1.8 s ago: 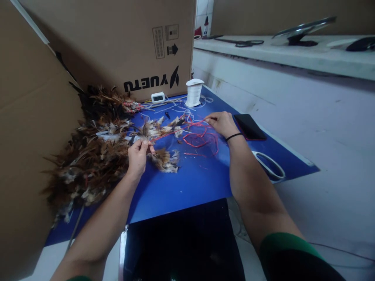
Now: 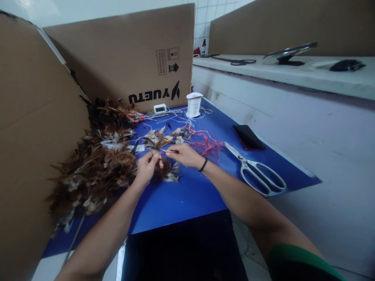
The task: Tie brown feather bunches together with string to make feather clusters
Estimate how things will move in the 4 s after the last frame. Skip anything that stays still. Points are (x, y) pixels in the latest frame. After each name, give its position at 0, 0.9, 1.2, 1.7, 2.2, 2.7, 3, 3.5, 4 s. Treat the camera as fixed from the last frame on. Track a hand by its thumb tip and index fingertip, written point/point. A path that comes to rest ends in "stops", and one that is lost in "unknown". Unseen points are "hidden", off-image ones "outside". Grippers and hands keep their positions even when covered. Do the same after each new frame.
red string: (206, 146) (206, 146) (197, 142) (210, 138) (207, 141) stops
white string piece: (166, 150) (168, 148) (168, 148) (168, 148) (184, 140) (182, 134) (186, 132) (198, 121) (202, 110)
right hand: (166, 154)/(167, 158) (190, 142)/(191, 140) (202, 144)/(203, 144) (222, 129)/(223, 129) (191, 139)/(190, 140) (191, 135)/(191, 131) (202, 130)/(202, 125) (230, 112)/(229, 108) (247, 77)/(247, 71)

